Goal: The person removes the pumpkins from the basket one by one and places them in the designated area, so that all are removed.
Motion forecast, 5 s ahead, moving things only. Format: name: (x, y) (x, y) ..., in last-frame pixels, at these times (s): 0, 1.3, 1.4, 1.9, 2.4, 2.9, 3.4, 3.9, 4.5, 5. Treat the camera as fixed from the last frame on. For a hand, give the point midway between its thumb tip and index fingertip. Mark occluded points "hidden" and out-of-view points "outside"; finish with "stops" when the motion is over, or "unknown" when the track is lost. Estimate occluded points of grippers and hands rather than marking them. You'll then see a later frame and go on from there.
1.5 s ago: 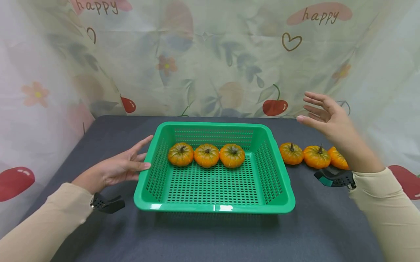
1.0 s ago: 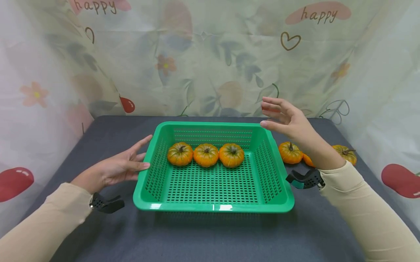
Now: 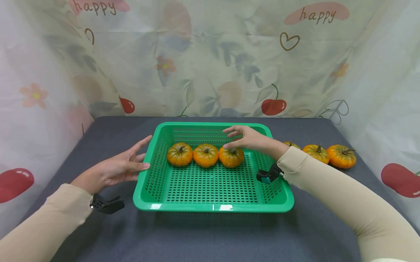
small orange pumpkin: (232, 156) (232, 159) (232, 159) (233, 154) (240, 139) (260, 123) (289, 118) (307, 134) (308, 159) (303, 174)
right hand: (223, 139) (225, 158) (225, 157) (226, 152) (234, 136) (255, 119) (284, 113) (304, 129) (304, 154) (299, 166)

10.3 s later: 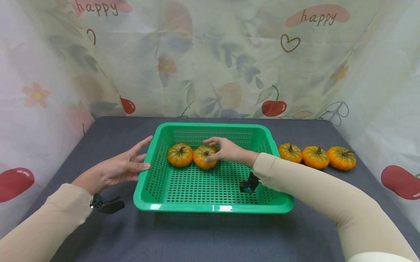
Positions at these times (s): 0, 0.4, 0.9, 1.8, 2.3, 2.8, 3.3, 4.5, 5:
small orange pumpkin: (206, 156) (204, 159) (206, 158) (222, 132) (250, 126) (285, 127) (315, 140) (335, 174) (331, 179)
right hand: (204, 150) (201, 156) (202, 156) (217, 131) (244, 124) (279, 124) (311, 135) (325, 165) (321, 171)

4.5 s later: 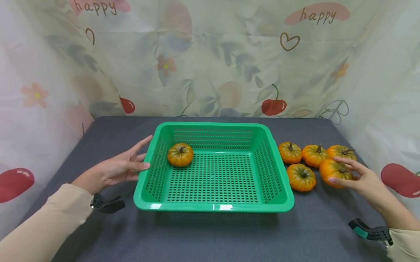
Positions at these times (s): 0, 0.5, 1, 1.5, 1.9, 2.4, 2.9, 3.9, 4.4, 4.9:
small orange pumpkin: (335, 172) (332, 178) stops
right hand: (325, 163) (321, 170) (320, 170) (321, 170) (321, 170) (321, 170) (324, 166) (309, 110) (246, 105) (202, 130)

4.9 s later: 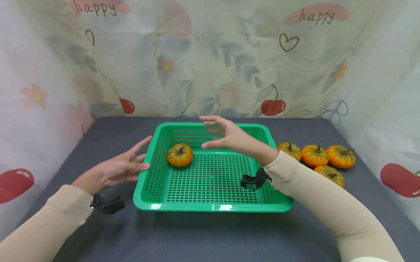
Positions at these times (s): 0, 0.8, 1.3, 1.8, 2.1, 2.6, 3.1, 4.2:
small orange pumpkin: (180, 155) (180, 155) (179, 155) (179, 156) (180, 156) (184, 138) (208, 121) (297, 121)
right hand: (202, 131) (188, 152) (180, 153) (180, 154) (180, 154) (185, 138) (206, 120) (293, 119)

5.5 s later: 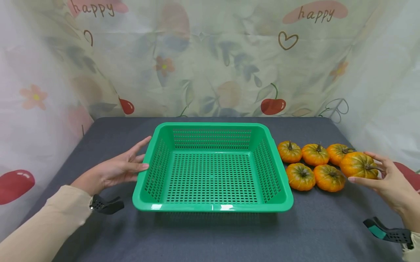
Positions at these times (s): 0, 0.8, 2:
small orange pumpkin: (358, 167) (361, 178) (358, 179)
right hand: (351, 160) (354, 171) (352, 172)

